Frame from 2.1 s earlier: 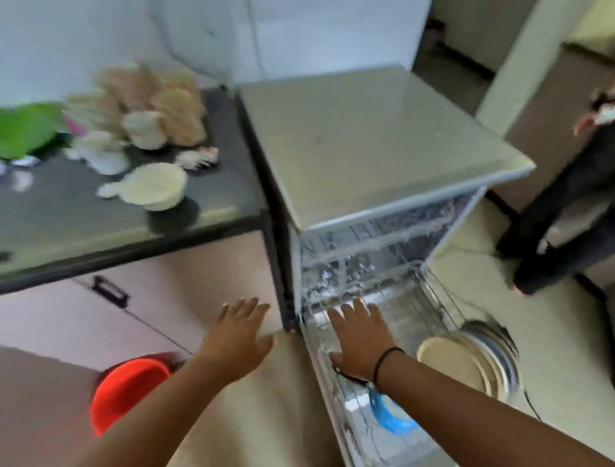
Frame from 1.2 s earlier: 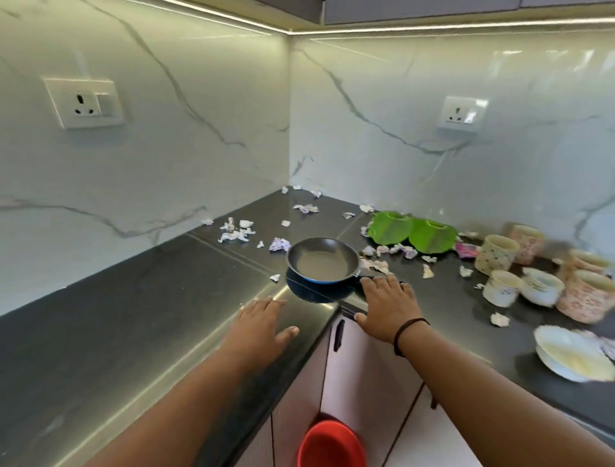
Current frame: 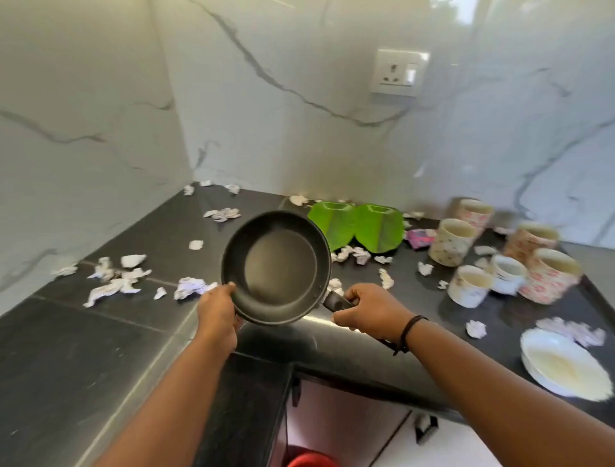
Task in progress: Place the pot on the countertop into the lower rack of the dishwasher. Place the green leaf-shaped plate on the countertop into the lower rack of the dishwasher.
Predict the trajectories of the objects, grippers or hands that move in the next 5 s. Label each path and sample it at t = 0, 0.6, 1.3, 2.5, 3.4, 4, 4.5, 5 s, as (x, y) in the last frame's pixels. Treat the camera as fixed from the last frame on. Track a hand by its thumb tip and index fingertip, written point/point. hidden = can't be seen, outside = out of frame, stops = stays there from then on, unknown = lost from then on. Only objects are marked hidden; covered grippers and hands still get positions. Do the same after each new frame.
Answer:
blue frying pan: (277, 268) (607, 359) outside outside outside stops
left hand: (234, 287)/(234, 283) (560, 292)/(578, 300) outside outside outside outside outside outside
right hand: (331, 319)/(348, 316) outside outside outside outside outside outside outside

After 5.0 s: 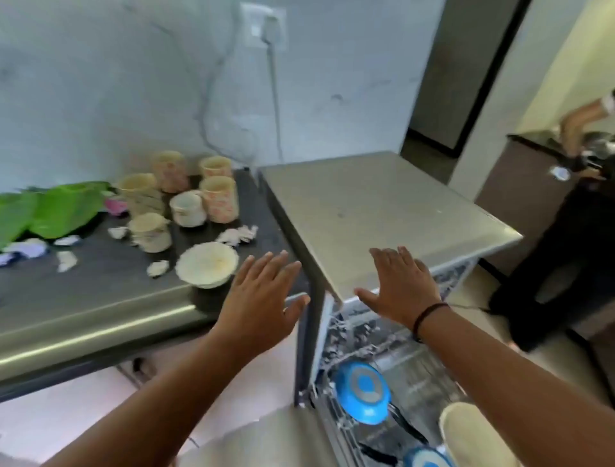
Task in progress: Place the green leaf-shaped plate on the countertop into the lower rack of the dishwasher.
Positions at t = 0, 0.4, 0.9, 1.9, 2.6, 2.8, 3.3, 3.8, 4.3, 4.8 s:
green leaf-shaped plate: (67, 209) (67, 209) (67, 209) (67, 209) (70, 205) (68, 196) (21, 173) (130, 216) (362, 217) (528, 308)
left hand: (307, 295)/(300, 257) (61, 287)/(33, 248) (16, 271)/outside (11, 256)/(3, 245) (40, 237)/(43, 232) (33, 233)/(35, 230) outside (76, 179)/(101, 184) (311, 210)/(322, 213) (471, 284)/(475, 287)
right hand: (355, 286)/(373, 245) (159, 259)/(184, 210) (67, 237)/(86, 197) (75, 221)/(82, 222) (96, 211)/(96, 208) (94, 194)/(92, 194) (52, 145)/(62, 155) (158, 172)/(174, 184) (420, 184)/(387, 203) (550, 330)/(551, 314)

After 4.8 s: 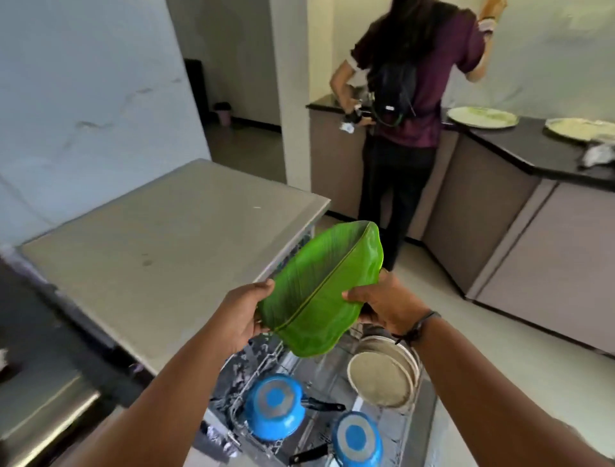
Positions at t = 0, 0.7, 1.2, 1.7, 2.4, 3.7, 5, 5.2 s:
green leaf-shaped plate: (322, 287) (339, 333) (339, 308) (332, 292) (328, 312) (325, 315) stops
left hand: (274, 287)/(278, 287) (316, 343)/(312, 339) (318, 319)/(318, 319) (314, 302)/(310, 300) (314, 315)/(310, 314) outside/(239, 457) unknown
right hand: (343, 298)/(343, 279) (360, 348)/(360, 346) (354, 320)/(355, 320) (348, 301)/(347, 300) (343, 321)/(341, 323) (277, 436)/(265, 404) outside outside

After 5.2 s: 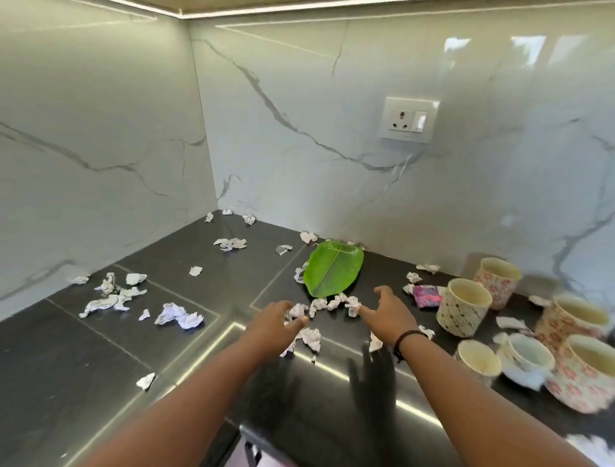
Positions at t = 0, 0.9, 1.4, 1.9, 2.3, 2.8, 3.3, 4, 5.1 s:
green leaf-shaped plate: (333, 268) (334, 258) (351, 239) outside hidden hidden hidden outside outside
left hand: (306, 318)/(294, 306) (317, 279)/(310, 279) (307, 228)/(307, 226) outside unknown
right hand: (356, 308)/(374, 292) (353, 267)/(354, 264) (420, 254)/(463, 236) outside unknown

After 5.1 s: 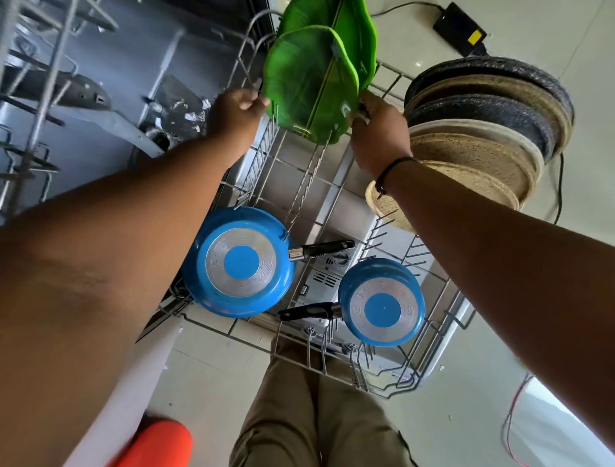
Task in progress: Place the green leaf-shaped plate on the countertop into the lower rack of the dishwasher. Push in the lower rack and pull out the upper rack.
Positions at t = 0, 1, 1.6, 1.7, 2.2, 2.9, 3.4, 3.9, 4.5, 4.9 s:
left hand: (267, 100)/(257, 97) (255, 292)/(216, 222) (250, 285)/(201, 226) (245, 283)/(194, 229) (254, 286)/(200, 236) (258, 287)/(204, 244) (304, 383)/(244, 331) outside outside (469, 443)/(420, 431)
right hand: (359, 118)/(351, 107) (309, 247)/(301, 239) (314, 247)/(310, 236) (314, 245)/(309, 232) (321, 238)/(312, 230) (356, 265)/(356, 233) (380, 317)/(362, 276) (442, 381)/(424, 340) (535, 420)/(521, 373) (540, 336)/(525, 303)

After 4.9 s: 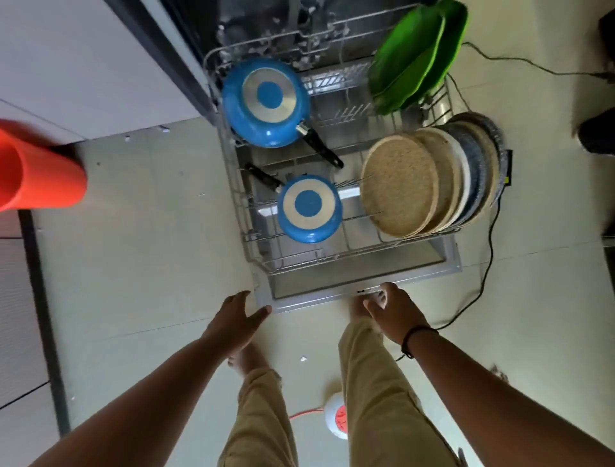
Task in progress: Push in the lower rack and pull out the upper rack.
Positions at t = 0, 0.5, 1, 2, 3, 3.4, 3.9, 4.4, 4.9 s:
lower dishwasher rack: (341, 149) (341, 149) (335, 139) outside stops
upper dishwasher rack: outside outside outside outside outside outside (359, 18) (349, 32) (349, 32)
left hand: (270, 307)/(247, 290) (310, 263)/(311, 265) (302, 248)/(299, 246) (270, 106)/(268, 95) outside (335, 96)/(304, 34) (377, 263)/(348, 185) (264, 256)/(271, 197) outside
right hand: (368, 299)/(379, 286) (433, 254)/(430, 255) (413, 232)/(410, 220) (357, 75)/(352, 57) outside (405, 9)/(404, 32) (448, 166)/(446, 174) (408, 203)/(429, 204) outside

